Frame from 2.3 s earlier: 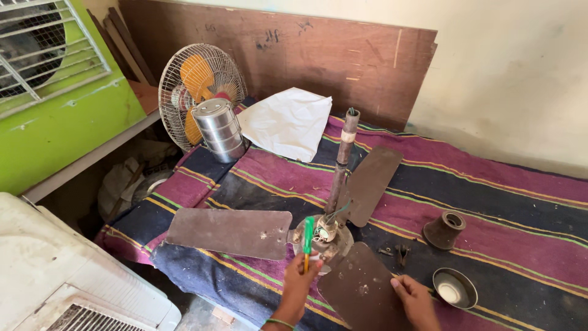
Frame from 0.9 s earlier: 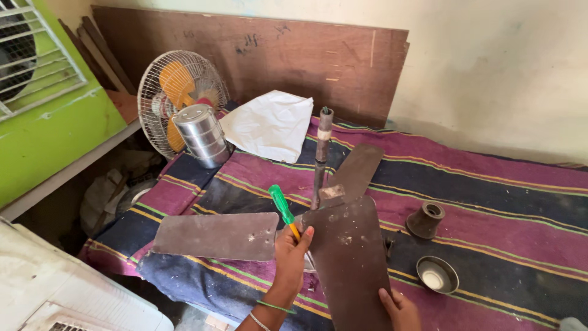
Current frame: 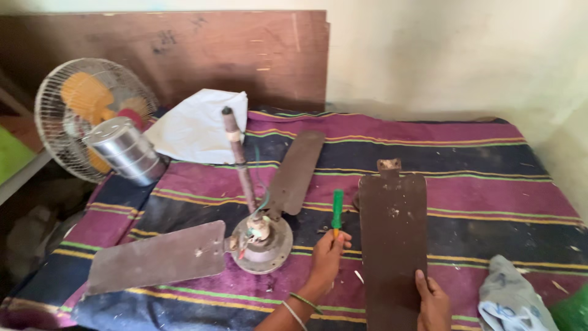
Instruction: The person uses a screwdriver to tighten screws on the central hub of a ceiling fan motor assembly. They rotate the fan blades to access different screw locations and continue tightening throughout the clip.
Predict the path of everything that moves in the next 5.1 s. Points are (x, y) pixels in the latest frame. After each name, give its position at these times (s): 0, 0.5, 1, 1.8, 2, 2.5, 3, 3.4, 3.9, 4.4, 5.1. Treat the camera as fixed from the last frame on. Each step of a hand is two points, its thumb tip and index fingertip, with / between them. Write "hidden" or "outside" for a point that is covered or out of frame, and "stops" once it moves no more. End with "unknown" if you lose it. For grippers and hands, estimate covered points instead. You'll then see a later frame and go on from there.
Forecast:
green-handled screwdriver: (336, 226) (411, 250) (430, 269) (399, 258) (367, 247) (298, 244) (271, 234) (277, 227) (269, 213) (277, 205) (282, 208)
loose brown fan blade: (394, 250) (447, 270) (444, 275) (414, 248) stops
left hand: (341, 236)/(348, 240) (416, 260)/(421, 266) (431, 281)/(431, 287) (400, 268)/(404, 271) (369, 257)/(374, 258) (300, 253)/(305, 252) (257, 263)/(254, 253) (239, 276)/(235, 266) (217, 272)/(205, 242) (206, 254)/(192, 224) (210, 252)/(197, 224)
right hand: (420, 273)/(413, 272) (468, 291)/(461, 291) (458, 286)/(457, 283) (426, 252)/(438, 240) (406, 233)/(408, 223) (320, 219)/(311, 224) (275, 222)/(272, 221) (274, 210)/(277, 209) (250, 209)/(262, 205) (261, 203)/(262, 199) (264, 206)/(263, 202)

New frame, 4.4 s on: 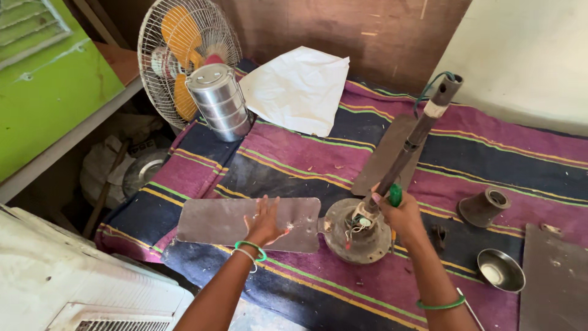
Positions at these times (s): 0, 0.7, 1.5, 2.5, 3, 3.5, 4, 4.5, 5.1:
green-handled screwdriver: (394, 204) (401, 210) (396, 209) (387, 204) (379, 224) (361, 230) (362, 229) (357, 227) (353, 231)
left hand: (289, 233)/(277, 197) (295, 232)/(284, 199) (298, 258)/(275, 228) (312, 281)/(287, 234) (317, 299)/(292, 241) (312, 296)/(294, 243) stops
right hand: (375, 198)/(375, 193) (379, 202)/(377, 197) (372, 208)/(369, 203) (365, 203)/(364, 198) (381, 208)/(376, 210) (358, 219)/(359, 217) (360, 224)/(365, 214) (351, 221)/(362, 211) (349, 224)/(359, 215)

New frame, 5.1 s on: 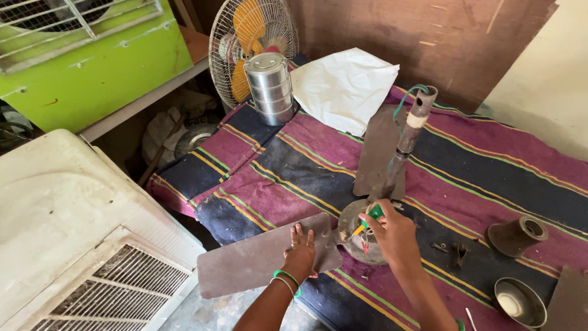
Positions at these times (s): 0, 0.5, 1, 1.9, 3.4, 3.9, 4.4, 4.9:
green-handled screwdriver: (365, 223) (364, 223) (363, 222) (362, 222) (349, 226) (348, 227) (348, 228) (351, 218)
left hand: (315, 279)/(310, 230) (315, 280)/(310, 230) (316, 279)/(310, 230) (316, 279)/(310, 229) (349, 230)/(349, 229) (350, 230)/(348, 231) (348, 230)/(346, 234) (352, 226)/(347, 226)
right hand: (362, 215)/(374, 210) (361, 215)/(373, 210) (359, 214)/(372, 209) (358, 213)/(370, 210) (342, 194)/(353, 216) (342, 198)/(353, 220) (340, 199)/(354, 220) (344, 191)/(346, 211)

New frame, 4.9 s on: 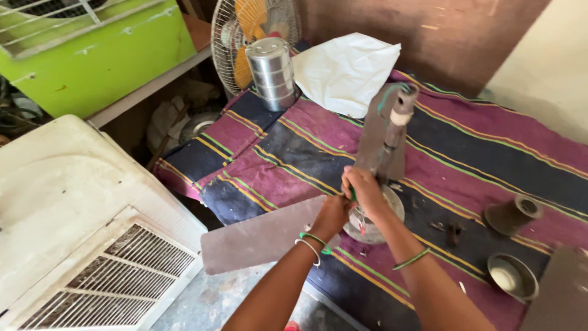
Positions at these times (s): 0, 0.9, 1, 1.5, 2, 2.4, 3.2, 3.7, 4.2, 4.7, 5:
left hand: (354, 204)/(349, 204) (359, 202)/(358, 195) (359, 202)/(364, 194) (356, 200)/(359, 191) stops
right hand: (346, 169)/(348, 188) (354, 188)/(356, 185) (354, 186)/(357, 182) (353, 184)/(358, 181) (353, 185)/(358, 183) (352, 185)/(358, 183) (352, 188)/(360, 188) (352, 188)/(358, 187) (356, 194)/(355, 184) stops

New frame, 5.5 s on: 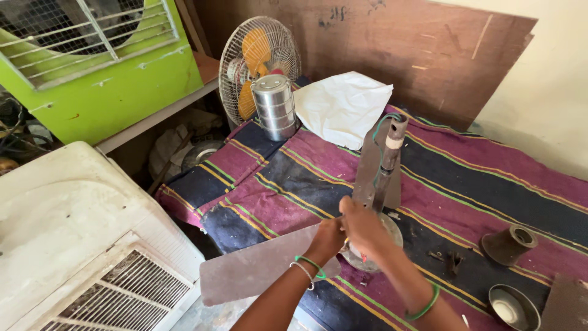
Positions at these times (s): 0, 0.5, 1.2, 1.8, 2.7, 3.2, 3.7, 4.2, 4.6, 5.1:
right hand: (343, 216)/(345, 210) (336, 211)/(351, 215) (356, 216)/(359, 214) (357, 210)/(359, 212) (361, 211)/(362, 214) (362, 213)/(364, 213) (354, 208)/(356, 208) (351, 212)/(355, 209) (346, 206)/(361, 215) (346, 206)/(357, 216)

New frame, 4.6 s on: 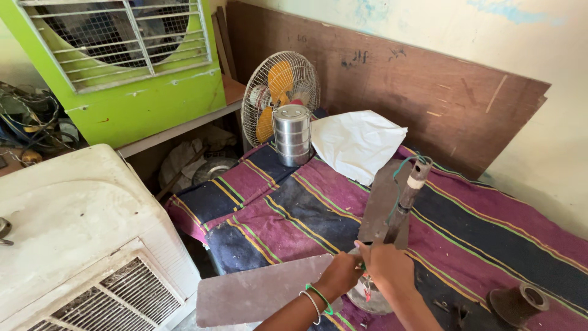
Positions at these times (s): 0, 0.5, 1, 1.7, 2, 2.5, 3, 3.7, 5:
left hand: (362, 271)/(363, 266) (362, 270)/(364, 260) (359, 269)/(359, 260) (359, 266)/(362, 258) (362, 264)/(363, 256) (363, 269)/(359, 265) (361, 267)/(359, 258) (362, 265)/(362, 256) (363, 277)/(366, 279)
right hand: (359, 246)/(373, 257) (359, 246)/(368, 258) (354, 242)/(365, 253) (355, 240)/(364, 252) (359, 241)/(366, 250) (356, 247)/(362, 248) (354, 244)/(363, 243) (359, 238)/(369, 249) (374, 264)/(377, 262)

